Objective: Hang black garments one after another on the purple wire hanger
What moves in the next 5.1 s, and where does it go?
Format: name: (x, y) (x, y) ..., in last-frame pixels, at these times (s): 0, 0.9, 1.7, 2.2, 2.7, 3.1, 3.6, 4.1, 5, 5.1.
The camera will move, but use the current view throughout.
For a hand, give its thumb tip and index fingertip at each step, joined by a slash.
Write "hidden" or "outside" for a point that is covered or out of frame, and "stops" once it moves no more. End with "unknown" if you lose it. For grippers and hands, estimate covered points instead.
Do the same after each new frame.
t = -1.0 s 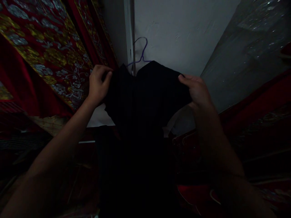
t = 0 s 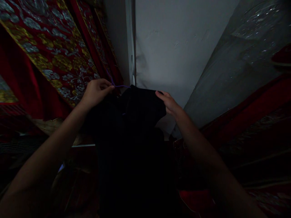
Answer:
black garment: (130, 127) (139, 133) (131, 132) (134, 130) (133, 128) (134, 131) (131, 130) (134, 137) (138, 150) (138, 147)
purple wire hanger: (116, 92) (133, 100) stops
left hand: (115, 85)/(112, 87) (128, 118)/(131, 118) (126, 130)/(122, 123) (132, 134)/(133, 134) (136, 131)/(138, 129) (134, 105)/(136, 105) (111, 94)/(112, 94) (115, 117)/(117, 118) (135, 135)/(135, 137) (126, 136)/(127, 135)
right hand: (155, 91)/(151, 95) (172, 107)/(170, 105) (132, 129)/(132, 136) (132, 130)/(133, 133) (137, 102)/(136, 105) (136, 105)/(135, 108) (134, 116)/(134, 119) (129, 128)/(130, 132) (142, 121)/(144, 120) (146, 112)/(147, 112)

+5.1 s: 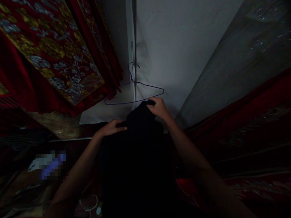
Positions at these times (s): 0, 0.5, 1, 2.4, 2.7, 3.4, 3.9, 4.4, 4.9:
black garment: (139, 139) (132, 137) (133, 136) (135, 129) (138, 131) (136, 129) (134, 128) (126, 135) (136, 114)
purple wire hanger: (134, 91) (134, 91) (139, 91) (136, 88) (136, 88) (134, 88) (118, 89) (117, 98) (152, 69)
left hand: (127, 129)/(127, 128) (115, 124)/(113, 123) (109, 114)/(109, 113) (114, 92)/(112, 93) (111, 90)/(110, 91) (110, 91)/(108, 89) (110, 85)/(107, 82) (133, 78)/(138, 85) unknown
right hand: (146, 105)/(148, 105) (144, 103)/(145, 105) (150, 104)/(151, 108) (163, 91)/(163, 93) (170, 92)/(169, 101) unknown

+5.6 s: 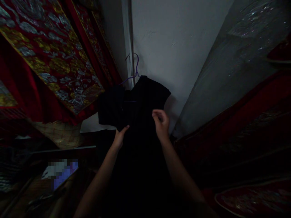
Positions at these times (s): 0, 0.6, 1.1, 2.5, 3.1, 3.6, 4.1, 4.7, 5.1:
black garment: (136, 127) (131, 125) (136, 126) (128, 123) (137, 142) (140, 149) (138, 139) (136, 132) (133, 132)
left hand: (129, 125)/(126, 122) (123, 129)/(113, 126) (137, 133)/(139, 133) (89, 92)/(92, 94) (128, 115)/(129, 118) (138, 114)/(143, 119) (129, 122)/(127, 128) (131, 109)/(128, 111) (135, 104)/(133, 103)
right hand: (153, 114)/(152, 112) (139, 128)/(139, 133) (137, 128)/(135, 133) (132, 118)/(131, 124) (134, 120)/(134, 126) (137, 125)/(135, 123) (140, 106)/(136, 101) (140, 103)/(139, 102) (137, 102)/(135, 98)

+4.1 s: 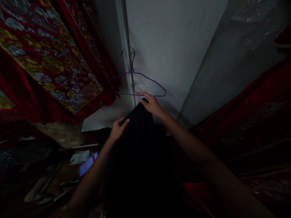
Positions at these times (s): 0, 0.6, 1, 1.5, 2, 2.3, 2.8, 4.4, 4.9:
black garment: (139, 136) (136, 130) (134, 129) (138, 137) (137, 131) (138, 133) (137, 136) (137, 122) (144, 115)
purple wire hanger: (133, 82) (133, 82) (133, 82) (144, 82) (143, 81) (142, 82) (141, 83) (132, 80) (137, 71)
left hand: (129, 120)/(127, 126) (130, 107)/(128, 108) (134, 101)/(132, 101) (117, 121)/(117, 123) (106, 99)/(109, 100) (117, 87)/(119, 81) (121, 85)/(121, 87) (106, 87)/(107, 89) (116, 80)/(116, 76)
right hand: (139, 102)/(135, 98) (140, 100)/(138, 99) (136, 99)/(134, 95) (151, 99)/(151, 102) (150, 100)/(150, 103) (146, 102)/(149, 107) (143, 112)/(145, 102) (178, 79)/(166, 83) (174, 69)/(170, 68)

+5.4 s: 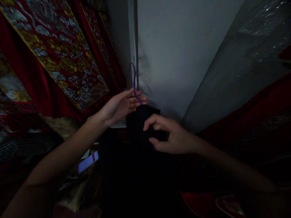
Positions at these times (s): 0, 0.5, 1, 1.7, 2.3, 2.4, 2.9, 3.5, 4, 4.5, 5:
black garment: (141, 139) (129, 146) (136, 114) (140, 124) (136, 124) (136, 123) (141, 121) (140, 122) (141, 122) (143, 123) (146, 122)
purple wire hanger: (140, 104) (119, 119) (133, 70) (138, 84) stops
left hand: (136, 88)/(144, 97) (116, 114)/(114, 117) (106, 90)/(105, 84) (134, 108)/(133, 113) (131, 120)/(131, 123) (133, 120)/(133, 123) (140, 126)/(140, 124) (139, 127)/(140, 127) (141, 128)/(142, 130) (148, 140)/(149, 142) (153, 139)/(153, 141)
right hand: (150, 144)/(145, 133) (149, 121)/(149, 124) (163, 67)/(161, 70) (172, 86)/(169, 88) (138, 123)/(138, 129) (139, 123)/(139, 128) (144, 125)/(143, 131) (140, 123)/(142, 129) (141, 99)/(142, 106) (143, 87)/(144, 94) (145, 88)/(145, 95)

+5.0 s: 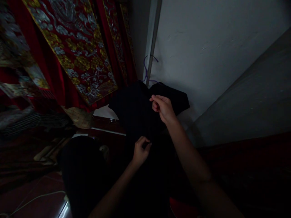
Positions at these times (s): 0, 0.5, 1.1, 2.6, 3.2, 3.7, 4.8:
black garment: (145, 127) (141, 126) (140, 125) (141, 119) (137, 122) (135, 122) (131, 140)
left hand: (150, 143)/(150, 145) (143, 143)/(143, 145) (145, 142)/(144, 144) (146, 99)/(147, 100) (133, 95)/(134, 96) (103, 80)/(110, 85) (139, 116)/(141, 116)
right hand: (151, 95)/(151, 101) (146, 96)/(147, 102) (148, 96)/(148, 102) (150, 97)/(148, 103) (143, 107)/(144, 113) (131, 121)/(135, 127) (134, 124)/(134, 122)

